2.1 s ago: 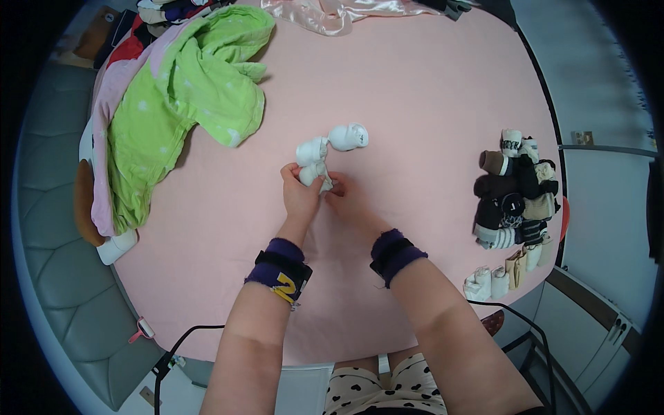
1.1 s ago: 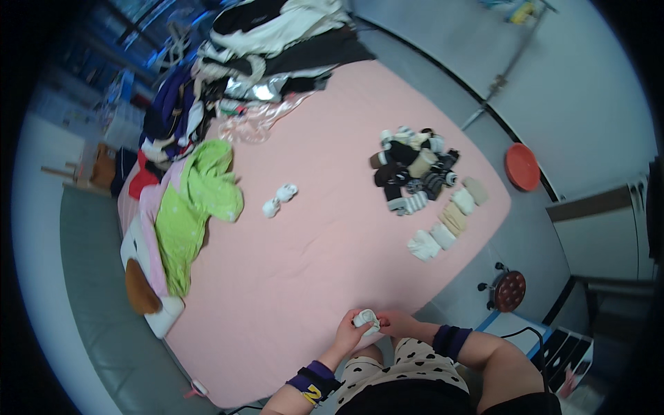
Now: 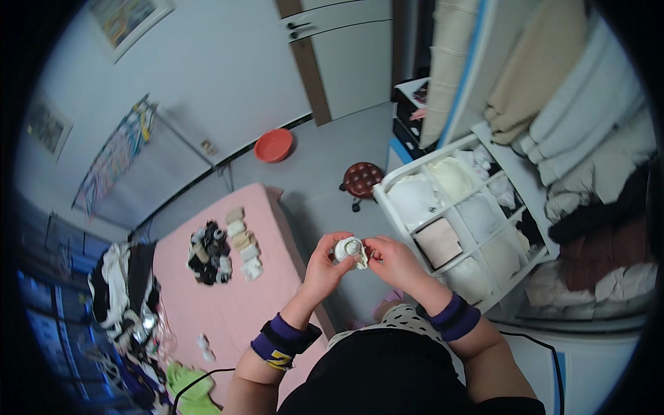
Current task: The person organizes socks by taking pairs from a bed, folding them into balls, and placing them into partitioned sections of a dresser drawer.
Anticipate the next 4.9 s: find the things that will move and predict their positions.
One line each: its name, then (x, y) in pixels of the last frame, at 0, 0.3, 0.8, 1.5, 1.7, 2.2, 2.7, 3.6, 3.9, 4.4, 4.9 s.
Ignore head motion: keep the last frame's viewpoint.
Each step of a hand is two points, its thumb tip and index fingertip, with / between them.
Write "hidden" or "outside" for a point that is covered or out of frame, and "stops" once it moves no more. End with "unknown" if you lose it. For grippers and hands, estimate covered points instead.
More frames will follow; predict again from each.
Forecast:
cream rolled socks: (351, 251) (404, 236) (465, 233) (510, 216) (501, 208) (499, 206) (493, 204) (495, 201) (495, 201) hidden hidden
left hand: (355, 256)/(350, 236) (412, 241)/(412, 222) (475, 236)/(478, 221) (510, 215)/(519, 206) (499, 204)/(511, 197) (497, 199)/(503, 201) (490, 204)/(496, 204) (457, 231)/(474, 217) (428, 240)/(440, 220) (327, 278)/(327, 255) (242, 340)/(233, 328)
right hand: (371, 263)/(365, 253) (422, 257)/(420, 243) (468, 253)/(477, 233) (512, 227)/(522, 218) (510, 222)/(514, 215) (500, 220)/(499, 216) (495, 218)/(494, 216) (492, 220)/(493, 213) (481, 231)/(483, 218) (343, 271)/(333, 256) (256, 332)/(246, 325)

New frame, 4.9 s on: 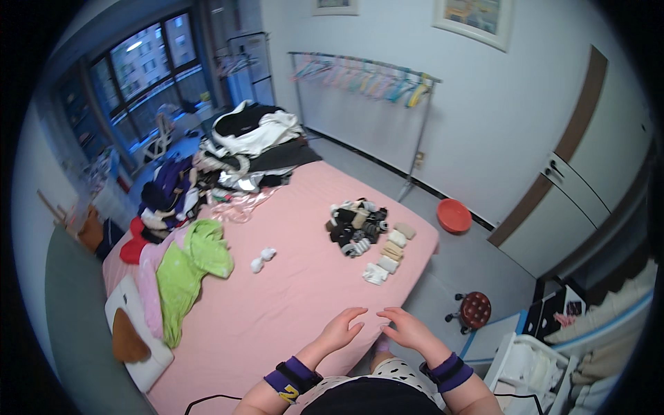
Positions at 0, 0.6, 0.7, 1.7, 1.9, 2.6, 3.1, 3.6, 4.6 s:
white rolled socks: (268, 254) (268, 254) (268, 254) (268, 254) (266, 263) (307, 302) (347, 306) (378, 306) (516, 384)
left hand: (361, 323)/(365, 309) (327, 299)/(326, 289) (327, 297)/(325, 288) (272, 276)/(261, 266) (270, 273)/(259, 264) (313, 314)/(303, 304) (349, 315)/(339, 302) (375, 318)/(372, 299) (496, 383)/(511, 370)
right hand: (383, 333)/(379, 320) (338, 292)/(331, 286) (337, 288)/(330, 284) (276, 265)/(273, 253) (273, 268)/(266, 258) (314, 308)/(306, 299) (356, 319)/(345, 311) (380, 322)/(376, 302) (501, 397)/(514, 384)

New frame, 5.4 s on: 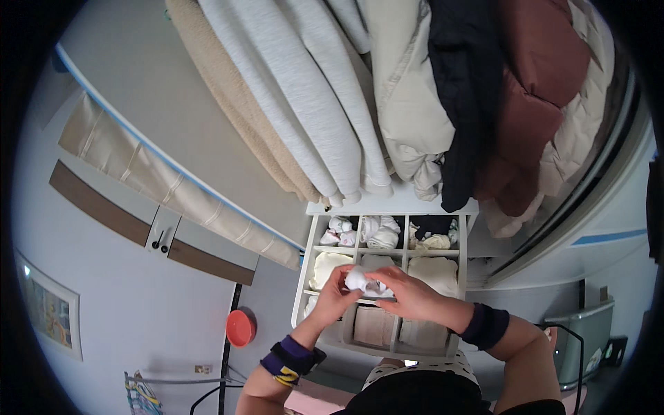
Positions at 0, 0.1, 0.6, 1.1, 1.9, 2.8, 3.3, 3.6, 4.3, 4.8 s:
white rolled socks: (360, 279) (359, 266) (348, 228) (349, 226) (334, 227) (334, 227) hidden hidden hidden hidden
left hand: (361, 290)/(355, 266) (357, 277)/(352, 254) (348, 236)/(341, 219) (346, 234)/(346, 226) (338, 249)/(339, 245) (339, 314)/(337, 312) (329, 411)/(330, 408) outside outside outside
right hand: (381, 309)/(369, 282) (375, 297)/(366, 271) (355, 257)/(351, 238) (352, 256)/(346, 240) (345, 264)/(342, 252) (345, 319)/(346, 316) (345, 414)/(344, 409) outside outside outside

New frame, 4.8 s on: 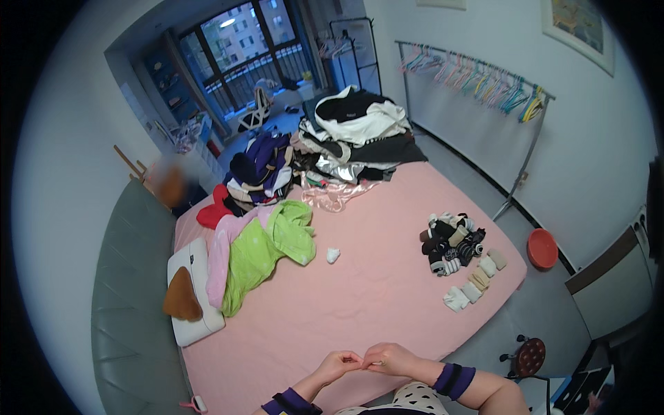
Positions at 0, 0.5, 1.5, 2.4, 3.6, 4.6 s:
white rolled socks: (332, 255) (332, 255) (332, 255) (350, 288) (385, 324) outside
left hand: (362, 361)/(362, 360) (364, 336)/(365, 335) (339, 276)/(338, 272) (353, 307)/(349, 298) (378, 342)/(374, 329) outside/(423, 403)
right hand: (368, 372)/(367, 371) (374, 340)/(373, 339) (352, 286)/(352, 279) (355, 303)/(356, 288) (385, 342)/(384, 325) outside/(443, 404)

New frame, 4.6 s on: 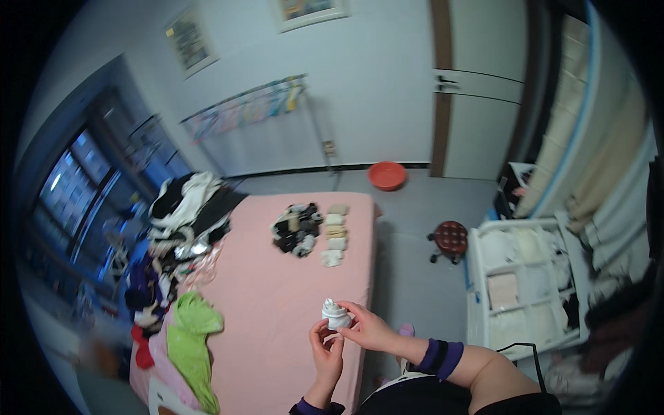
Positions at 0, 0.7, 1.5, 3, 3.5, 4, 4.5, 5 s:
white rolled socks: (336, 315) (518, 293) (576, 276) (563, 251) (566, 244) hidden hidden hidden
white divided drawer: (527, 282) (527, 282) (527, 282) (527, 282) (537, 292) (545, 287) (544, 293) (550, 291)
left hand: (341, 335)/(326, 320) (486, 311)/(495, 291) (550, 282)/(563, 273) (548, 261)/(560, 256) (498, 269)/(511, 277) (500, 278)/(513, 281) (512, 284)/(527, 284) (530, 281)/(543, 279)
right hand: (341, 335)/(339, 309) (501, 313)/(511, 291) (557, 292)/(571, 282) (515, 296)/(518, 294) (490, 320)/(500, 313) (508, 320)/(521, 310) (506, 325)/(528, 319) (524, 324)/(542, 313)

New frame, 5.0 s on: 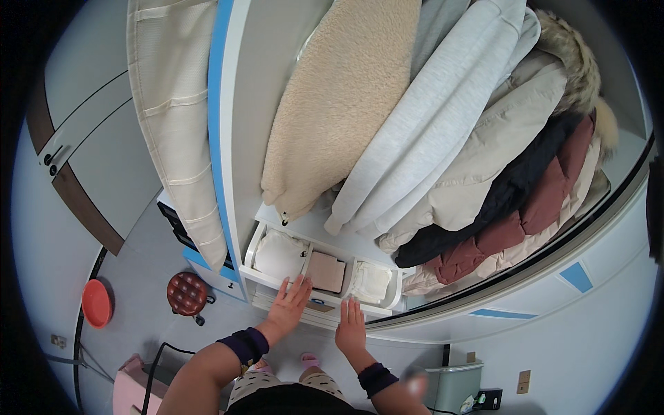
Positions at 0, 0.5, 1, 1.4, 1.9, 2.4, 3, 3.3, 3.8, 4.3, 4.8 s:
white divided drawer: (324, 278) (324, 267) (326, 264) (327, 265) (323, 264) stops
white and blue sliding wardrobe door: (534, 303) (534, 303) (534, 303) (534, 303) (534, 303) (539, 299) (526, 299) (520, 294) (506, 291) (481, 279) (455, 258)
left hand: (300, 305)/(309, 287) (304, 287)/(314, 264) (311, 282)/(319, 252) (311, 283)/(320, 250) (311, 287)/(321, 252) (345, 307)/(352, 277) (387, 334)/(398, 308) (388, 334)/(401, 308) (369, 328)/(386, 297) (352, 322)/(371, 284) (318, 311)/(328, 267)
right hand: (341, 330)/(345, 307) (348, 304)/(351, 279) (348, 290)/(355, 265) (349, 291)/(354, 265) (368, 329)/(383, 310) (454, 320)/(474, 315) (442, 323)/(461, 316) (429, 324)/(449, 314) (397, 322)/(422, 310) (366, 315)/(397, 300) (328, 303)/(357, 280)

